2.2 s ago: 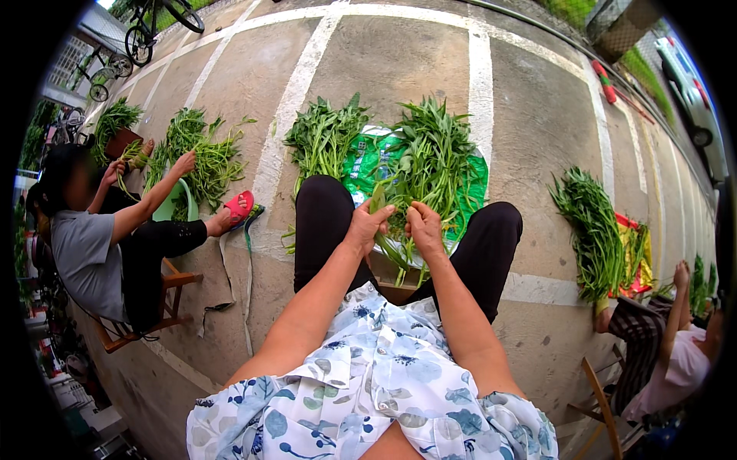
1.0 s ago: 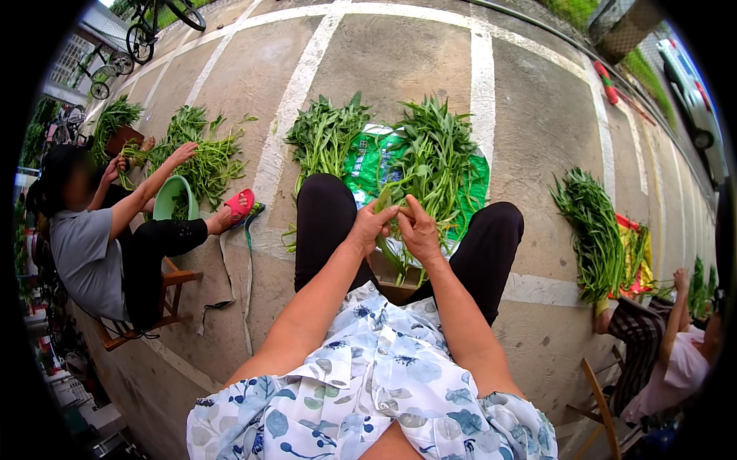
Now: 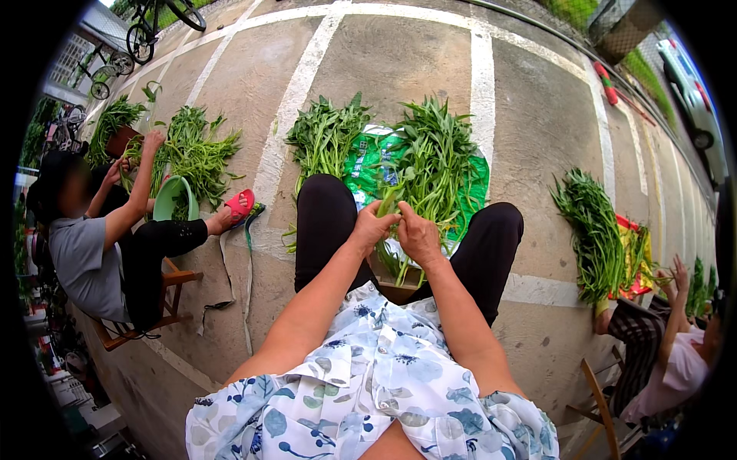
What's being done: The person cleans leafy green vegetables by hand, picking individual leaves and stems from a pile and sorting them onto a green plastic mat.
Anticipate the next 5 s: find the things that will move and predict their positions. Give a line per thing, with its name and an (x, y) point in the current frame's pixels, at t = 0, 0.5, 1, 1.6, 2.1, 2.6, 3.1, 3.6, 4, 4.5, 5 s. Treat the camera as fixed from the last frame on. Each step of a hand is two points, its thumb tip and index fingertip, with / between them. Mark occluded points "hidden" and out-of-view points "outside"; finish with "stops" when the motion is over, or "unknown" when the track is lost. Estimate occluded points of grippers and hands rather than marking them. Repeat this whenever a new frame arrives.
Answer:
right hand: (404, 220)/(403, 203) (408, 214)/(413, 203) (307, 429)/(287, 453) (309, 451)/outside outside (346, 416)/(347, 421) (406, 220)/(404, 206) (409, 220)/(409, 205) (412, 220)/(411, 206) (413, 222)/(411, 204) (417, 224)/(415, 205)

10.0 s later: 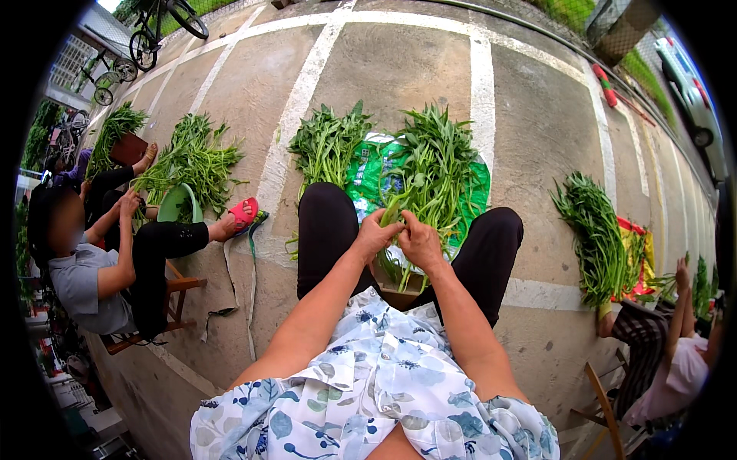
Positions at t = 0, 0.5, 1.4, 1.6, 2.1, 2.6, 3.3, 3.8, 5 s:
left hand: (403, 223)/(400, 217) (401, 221)/(397, 213) (404, 225)/(404, 215) (401, 221)/(400, 213) (395, 214)/(393, 211) (393, 211)/(391, 210) (400, 220)/(395, 213) stops
right hand: (406, 229)/(405, 212) (410, 223)/(412, 209) (408, 220)/(412, 206) (408, 222)/(412, 205) (406, 221)/(416, 201) (394, 226)/(405, 205) (402, 227)/(407, 208) (406, 226)/(409, 207) (407, 224)/(413, 206)

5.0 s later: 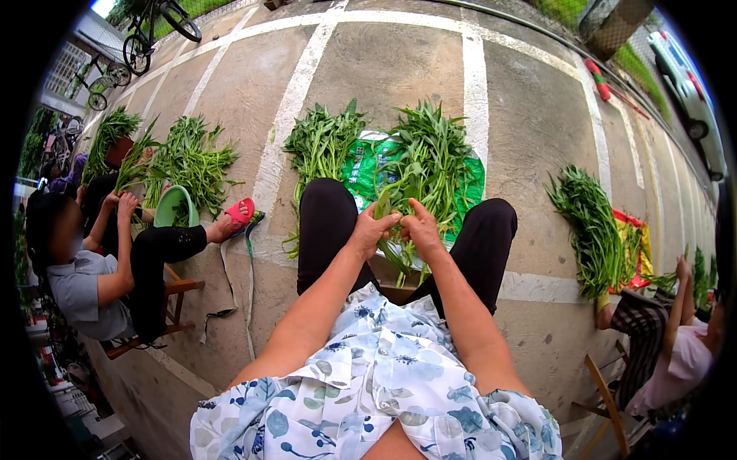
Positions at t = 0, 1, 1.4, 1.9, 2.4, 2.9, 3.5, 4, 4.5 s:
right hand: (403, 219)/(409, 201) (402, 219)/(403, 202) (401, 222)/(402, 202) (401, 222)/(408, 201) (407, 212)/(418, 195) (401, 221)/(399, 206) (401, 223)/(406, 201) (411, 212)/(419, 197) (396, 213)/(395, 212)

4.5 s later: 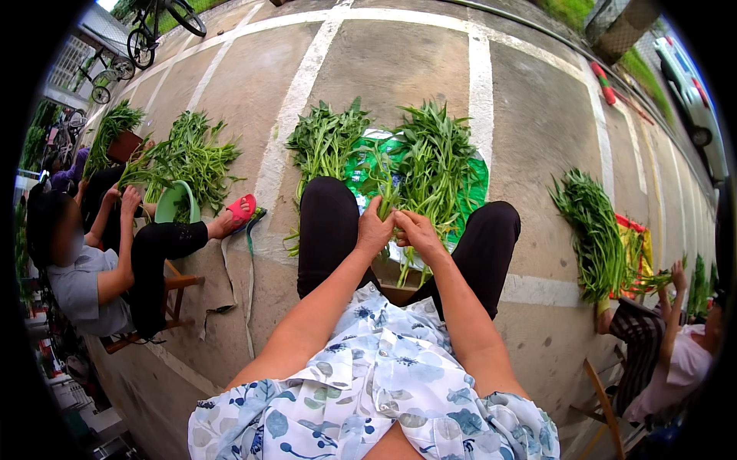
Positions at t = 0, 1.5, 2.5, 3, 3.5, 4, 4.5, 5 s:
bunch of water spinach: (386, 206) (430, 197) (485, 200) (488, 200) (486, 201) (482, 199) (472, 197) (449, 197)
left hand: (397, 211)/(386, 199) (431, 235)/(437, 217) (384, 205)/(386, 198) (389, 207)/(395, 208) (398, 217)/(405, 222) (387, 214)/(394, 204) (386, 206)/(390, 201) (392, 207)/(395, 203)
right hand: (398, 213)/(398, 212) (437, 202)/(431, 202) (500, 197)/(491, 187) (500, 203)/(489, 188) (495, 208)/(482, 191) (493, 206)/(479, 191) (481, 209)/(467, 194) (454, 209)/(445, 208)

